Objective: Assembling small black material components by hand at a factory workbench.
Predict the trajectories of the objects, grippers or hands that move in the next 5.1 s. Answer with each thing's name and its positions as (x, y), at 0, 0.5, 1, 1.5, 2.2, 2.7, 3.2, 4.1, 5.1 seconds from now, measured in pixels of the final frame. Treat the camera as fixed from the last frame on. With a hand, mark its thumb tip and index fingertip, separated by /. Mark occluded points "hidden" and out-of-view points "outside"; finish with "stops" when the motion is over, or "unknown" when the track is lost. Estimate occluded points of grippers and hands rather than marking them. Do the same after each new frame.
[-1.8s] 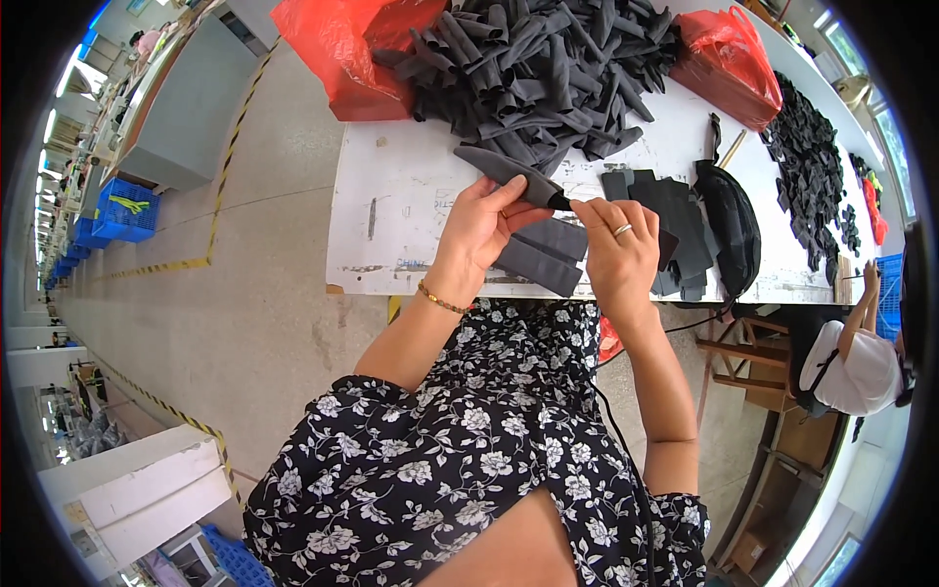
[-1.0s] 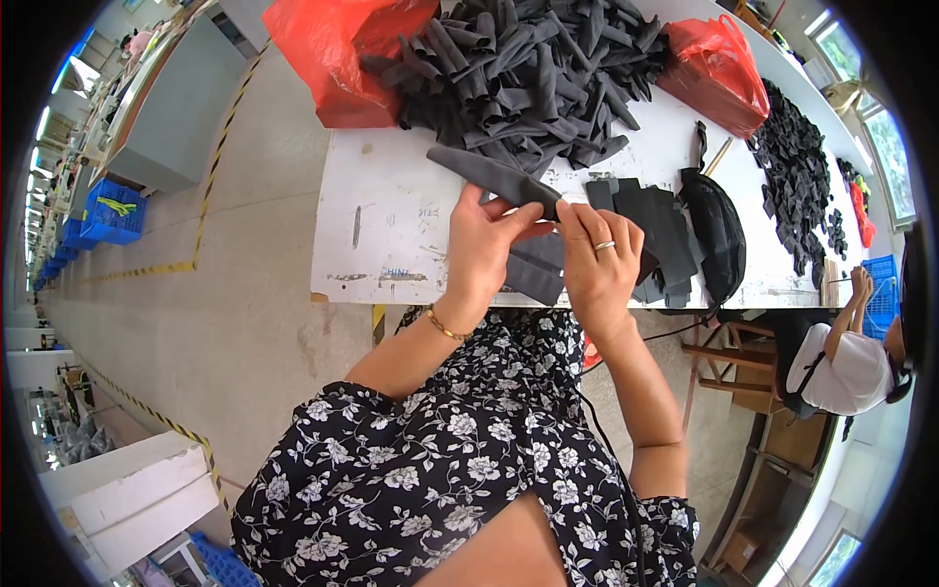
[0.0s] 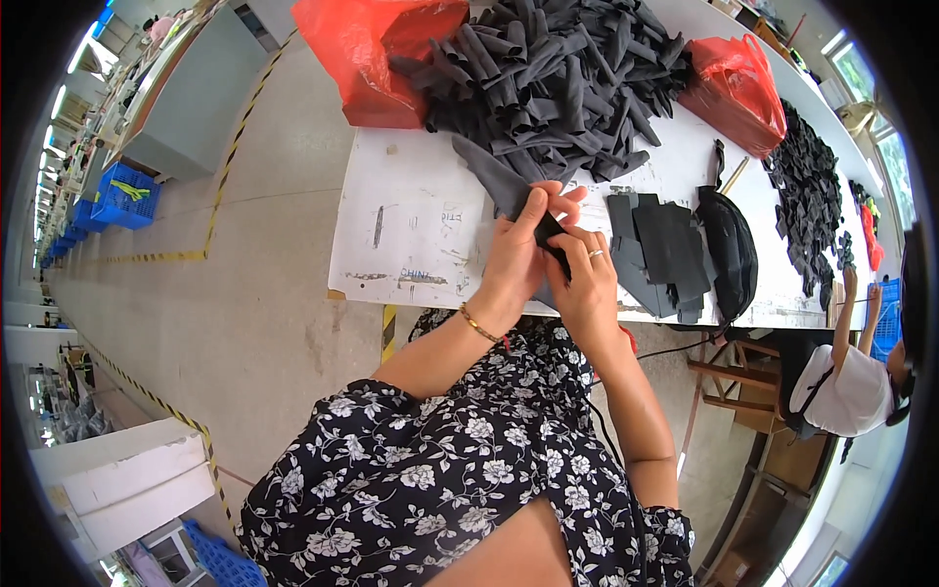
dark gray fabric sleeve: (496, 179) (491, 178) (437, 198) (443, 195) (423, 218) (467, 202) (465, 220) (475, 199) (493, 193)
black flat insert strip: (552, 238) (546, 231) (562, 238) (565, 244) (539, 257) (495, 222) (518, 221) (554, 240) (566, 223)
left hand: (538, 190)/(558, 187) (511, 179)/(535, 182) (527, 177)/(553, 180) (443, 175)/(430, 178) (442, 218)/(444, 210) (481, 214)/(483, 202) (463, 198)/(495, 204) (470, 185)/(483, 185) (497, 182)/(508, 166)
right hand: (554, 259)/(561, 240) (560, 265)/(564, 254) (564, 259)/(580, 225) (572, 275)/(586, 237) (547, 285)/(561, 249) (500, 253)/(508, 224) (518, 252)/(529, 224) (564, 254)/(573, 233) (599, 242)/(598, 229)

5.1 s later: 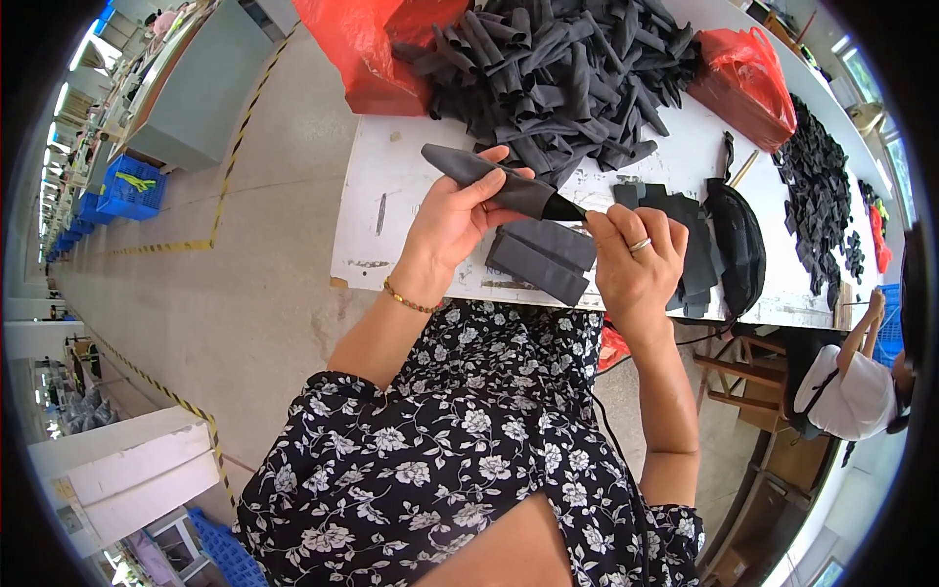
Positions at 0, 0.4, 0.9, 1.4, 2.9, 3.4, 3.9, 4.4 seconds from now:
dark gray fabric sleeve: (490, 179) (468, 170) (455, 169) (480, 188) (501, 203) (507, 200) (525, 217) (555, 232)
black flat insert strip: (566, 210) (562, 223) (548, 230) hidden hidden hidden hidden hidden
left hand: (495, 169)/(507, 152) (526, 182)/(518, 139) (517, 176)/(544, 181) (512, 169)/(542, 166) (460, 185)/(468, 174) (450, 174)/(465, 168) (471, 175)/(481, 177) (524, 191)/(515, 192)
right hand: (601, 230)/(599, 217) (559, 241)/(576, 203) (560, 262)/(568, 246) (570, 238)/(574, 232) (564, 223)/(576, 218) (568, 214)/(573, 214) (557, 233)/(560, 215) (584, 255)/(604, 250)

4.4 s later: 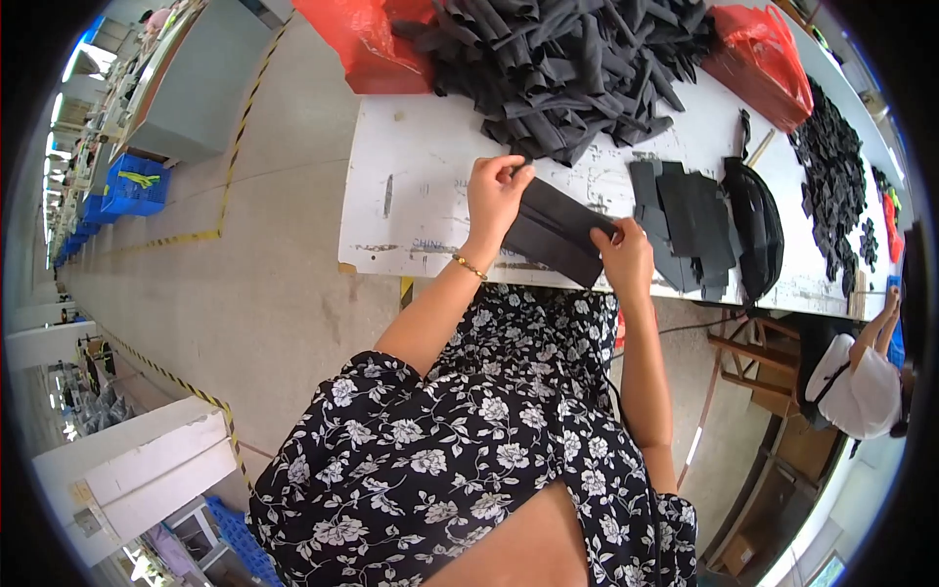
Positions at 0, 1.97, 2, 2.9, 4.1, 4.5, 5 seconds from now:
dark gray fabric sleeve: hidden (472, 136) (477, 135) (511, 153) (514, 159) (529, 163) (529, 165)
black flat insert strip: hidden (581, 214) (580, 216) (578, 192) (583, 208) hidden hidden
left hand: (532, 169)/(522, 171) (461, 123)/(492, 123) (467, 125)/(494, 125) (525, 152)/(531, 149) (552, 152)/(579, 153) (538, 138)/(568, 130) (540, 143)/(568, 134)
right hand: (596, 234)/(617, 228) (581, 233)/(599, 209) (580, 233)/(598, 204) (581, 212)/(586, 181) (582, 230)/(591, 213) (600, 209)/(604, 209) (596, 210)/(600, 207)

